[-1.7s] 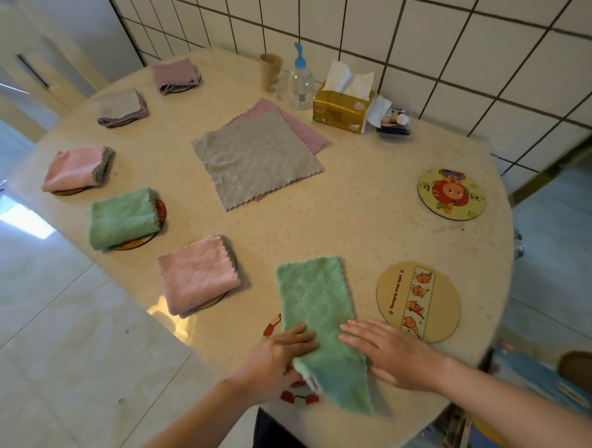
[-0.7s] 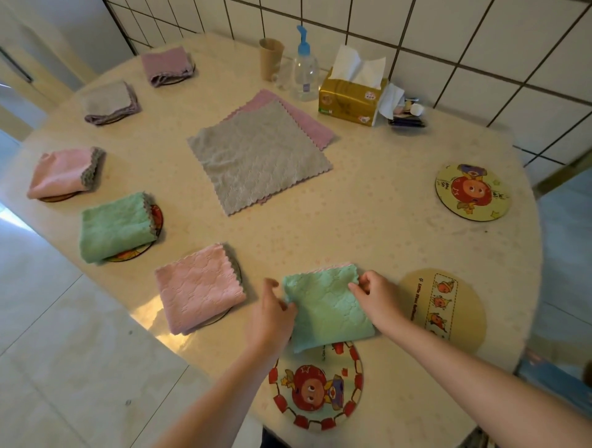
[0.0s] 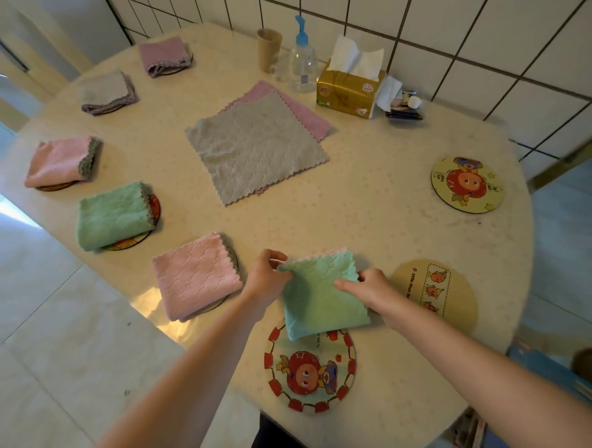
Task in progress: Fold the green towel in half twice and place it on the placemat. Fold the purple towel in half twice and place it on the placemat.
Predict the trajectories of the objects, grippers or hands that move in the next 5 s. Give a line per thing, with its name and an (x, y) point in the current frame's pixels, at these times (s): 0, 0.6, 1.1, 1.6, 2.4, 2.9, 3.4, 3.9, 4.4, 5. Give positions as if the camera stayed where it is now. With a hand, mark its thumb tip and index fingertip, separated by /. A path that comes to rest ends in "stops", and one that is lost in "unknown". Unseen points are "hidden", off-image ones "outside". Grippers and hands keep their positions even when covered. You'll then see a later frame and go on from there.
green towel: (322, 295) (315, 374) (329, 356) stops
purple towel with gray reverse: (256, 146) (256, 146) (256, 146) (250, 130) (233, 120) (259, 87) (381, 178) (415, 275) (392, 255) (383, 251)
left hand: (288, 272)/(286, 259) (267, 356)/(274, 342) (252, 325)/(261, 307) (245, 195)/(241, 185) (239, 182)/(236, 178) (208, 91)/(220, 83) (321, 215)/(330, 201) (334, 319)/(346, 314) (318, 245)/(318, 252) (315, 234)/(306, 232)
right hand: (334, 280)/(342, 283) (326, 347)/(334, 327) (350, 305)/(346, 293) (318, 179)/(312, 172) (285, 124)/(286, 130) (326, 83)/(313, 77) (460, 181)/(443, 185) (476, 317)/(467, 308) (434, 222)/(430, 221) (422, 222)/(419, 212)

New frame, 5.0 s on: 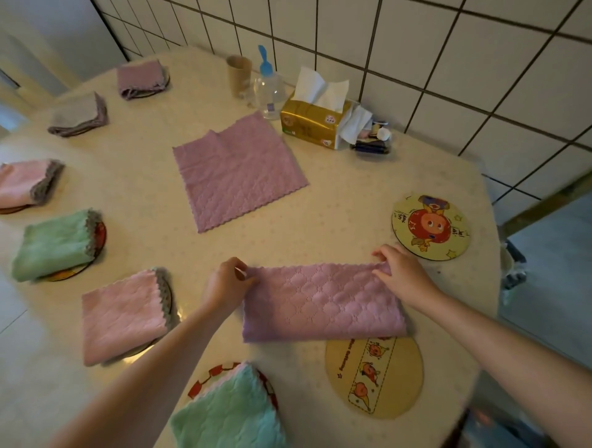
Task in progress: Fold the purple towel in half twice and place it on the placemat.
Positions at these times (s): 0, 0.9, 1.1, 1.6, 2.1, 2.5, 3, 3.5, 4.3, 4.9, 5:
purple towel with gray reverse: (323, 302) (322, 273) (322, 271) (322, 272) (321, 311) (315, 344) (298, 307) (296, 301) (298, 301) (315, 290) (333, 297)
left hand: (257, 277)/(249, 273) (289, 298)/(296, 269) (300, 334)/(306, 296) (267, 314)/(258, 279) (334, 384)/(337, 355) (302, 384)/(320, 366) (270, 309)/(279, 318) (256, 279)/(255, 290) (268, 282)/(262, 278) (283, 299)/(270, 294) (296, 318)/(281, 312)
right hand: (374, 269)/(372, 257) (364, 286)/(349, 264) (379, 350)/(342, 319) (393, 344)/(355, 311) (344, 402)/(331, 388) (385, 355)/(336, 339) (319, 291)/(320, 291) (314, 274)/(317, 276) (313, 306)/(343, 283) (347, 310)/(345, 299) (370, 305)/(366, 292)

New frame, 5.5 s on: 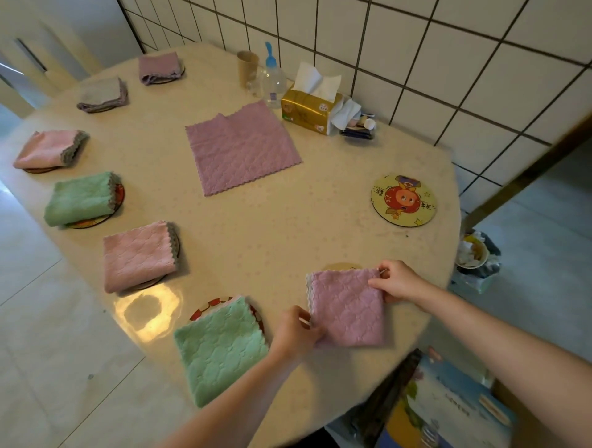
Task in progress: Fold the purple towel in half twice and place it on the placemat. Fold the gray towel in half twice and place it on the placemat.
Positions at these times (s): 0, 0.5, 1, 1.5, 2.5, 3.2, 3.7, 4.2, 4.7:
gray towel with purple reverse: (242, 148) (242, 148) (242, 148) (237, 145) (254, 231) (258, 228) (260, 229) (260, 227) (265, 206)
left hand: (321, 329)/(312, 323) (299, 311)/(296, 299) (214, 214)/(222, 204) (204, 197)/(212, 186) (194, 271)/(200, 265) (195, 216)/(200, 214) (198, 214)/(199, 214) (202, 212)/(200, 212) (231, 221)/(238, 201)
right hand: (368, 283)/(372, 278) (371, 255)/(371, 245) (317, 190)/(308, 184) (290, 164)/(280, 153) (320, 261)/(312, 257) (303, 194)/(300, 197) (299, 195)/(301, 196) (298, 196)/(301, 196) (299, 203)/(292, 189)

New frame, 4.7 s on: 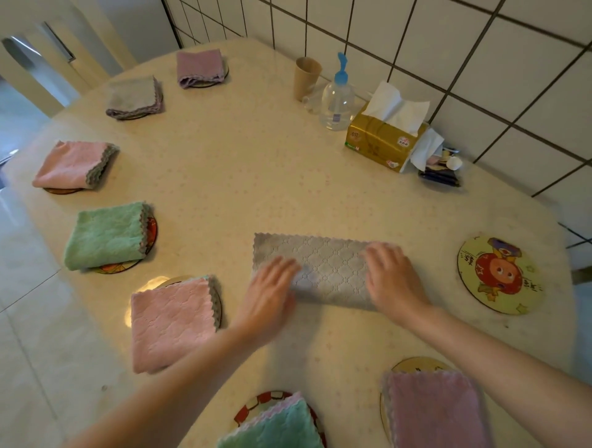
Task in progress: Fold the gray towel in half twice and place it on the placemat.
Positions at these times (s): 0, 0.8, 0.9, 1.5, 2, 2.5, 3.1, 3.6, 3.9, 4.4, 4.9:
gray towel with purple reverse: (328, 271) (324, 274) (324, 272) (320, 350) (308, 356) (299, 306) (301, 301) (302, 302) (299, 302) (302, 311) (455, 332)
left hand: (289, 292)/(298, 265) (279, 328)/(276, 288) (279, 321)/(272, 283) (303, 386)/(316, 346) (279, 384)/(290, 363) (271, 307)/(274, 328) (273, 287)/(271, 295) (278, 317)/(254, 287) (281, 316)/(276, 272) (276, 295)/(272, 282) (406, 340)/(400, 337)
right hand: (374, 273)/(365, 252) (390, 313)/(373, 305) (393, 313)/(372, 306) (357, 363)/(330, 346) (362, 380)/(329, 354) (325, 304)/(337, 315) (326, 272)/(333, 274) (331, 276)/(342, 278) (319, 308)/(342, 299) (324, 317)/(336, 311) (471, 301)/(488, 287)

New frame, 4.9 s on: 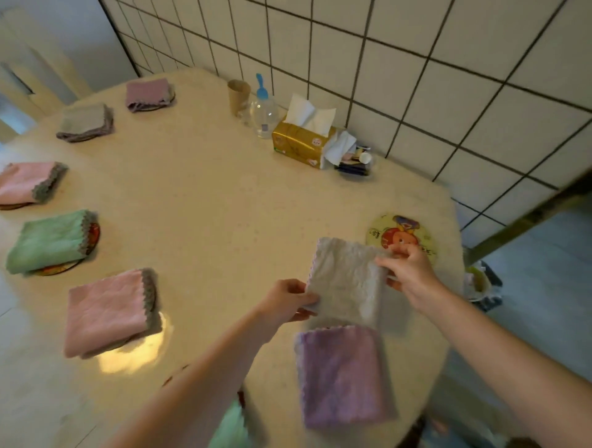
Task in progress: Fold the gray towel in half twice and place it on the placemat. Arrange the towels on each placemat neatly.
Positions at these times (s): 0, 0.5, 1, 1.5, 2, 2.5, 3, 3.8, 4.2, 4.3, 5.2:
green towel: (231, 429) (231, 429) (231, 429) (231, 429) (231, 429) (231, 429) (231, 429) (231, 429) (231, 429) (231, 429) (210, 431)
purple towel with gray reverse: (340, 375) (340, 375) (340, 375) (340, 375) (350, 374) (351, 363) (343, 363) (344, 369) (363, 365) stops
gray towel with purple reverse: (346, 280) (412, 244) (406, 245) (408, 242) (408, 240) (406, 234) (408, 237) (414, 237) (420, 238) stops
pink towel: (107, 312) (107, 312) (107, 312) (107, 312) (107, 312) (107, 312) (107, 312) (107, 312) (107, 312) (107, 312) (120, 304)
left hand: (318, 298)/(314, 296) (401, 258)/(399, 261) (390, 268)/(385, 266) (322, 343)/(310, 330) (328, 366)/(313, 362) (347, 358)/(338, 357) (343, 386)/(330, 371) (347, 405)/(315, 388) (244, 379)/(230, 359) (197, 371)/(184, 355) (100, 316)/(92, 324)
right hand: (372, 261)/(386, 248) (444, 215)/(449, 209) (436, 218)/(442, 214) (445, 244)/(450, 241) (429, 234)/(440, 236) (429, 233)/(425, 229) (431, 250)/(425, 247) (438, 268)/(452, 256) (317, 346)/(317, 339) (280, 372)/(279, 363) (207, 410)/(214, 399)

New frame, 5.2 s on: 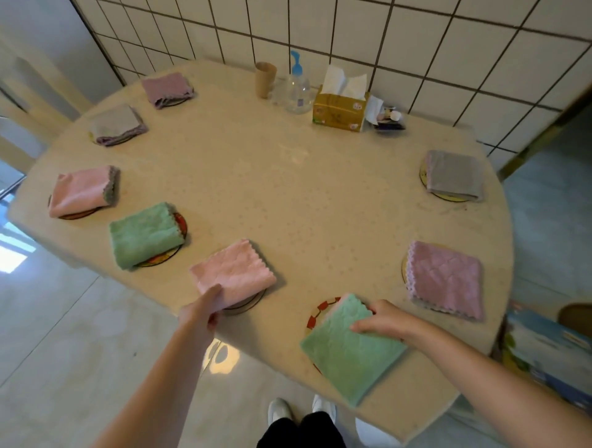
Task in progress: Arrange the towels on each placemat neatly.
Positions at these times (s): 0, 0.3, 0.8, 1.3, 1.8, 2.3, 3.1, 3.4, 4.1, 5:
green towel: (352, 349) (348, 345) (346, 336) (346, 342) (346, 348) (346, 348) (346, 348) (346, 348) (346, 348) hidden
left hand: (223, 285)/(212, 297) (217, 288)/(214, 279) (214, 279)/(216, 271) (208, 274)/(205, 268) (176, 279)/(173, 269) (86, 240)/(87, 236) (80, 192)/(83, 204) (77, 200)/(79, 206) (57, 204)/(61, 198) (59, 167)/(55, 160)
right hand: (352, 329)/(351, 323) (357, 329)/(349, 317) (367, 342)/(359, 331) (367, 345)/(374, 339) (355, 299)/(358, 285) (195, 232)/(196, 229) (158, 212)/(164, 217) (159, 219)/(164, 218) (160, 243)/(166, 232) (147, 174)/(156, 166)

